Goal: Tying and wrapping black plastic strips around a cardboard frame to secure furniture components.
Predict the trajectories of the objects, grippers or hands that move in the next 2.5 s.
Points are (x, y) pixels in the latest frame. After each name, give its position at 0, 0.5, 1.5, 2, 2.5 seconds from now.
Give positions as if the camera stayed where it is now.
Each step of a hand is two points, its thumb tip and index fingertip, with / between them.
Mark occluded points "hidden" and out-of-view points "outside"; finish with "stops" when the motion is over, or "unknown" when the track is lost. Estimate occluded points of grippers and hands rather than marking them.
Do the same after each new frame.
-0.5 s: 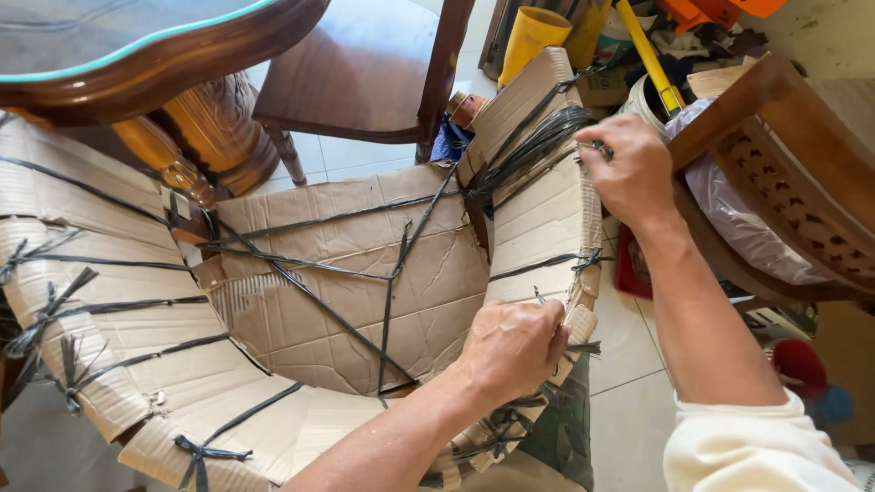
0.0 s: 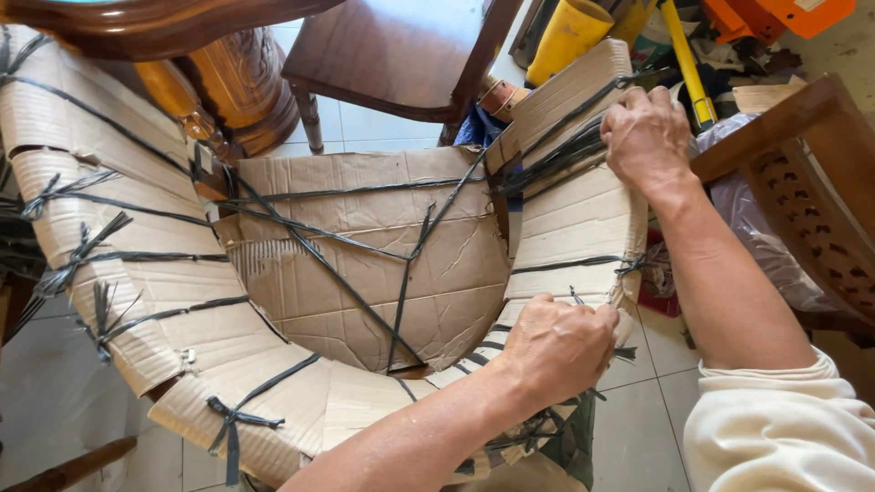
black plastic strip: hidden hidden (510, 188) (520, 195) (594, 230)
left hand: (615, 326)/(596, 333) (612, 332)/(596, 335) (424, 159)/(451, 165) (372, 150)/(389, 148) (587, 245)/(577, 256)
right hand: (611, 124)/(614, 131) (597, 136)/(602, 144) (596, 213)/(590, 199) (661, 218)/(661, 234) (592, 236)/(594, 234)

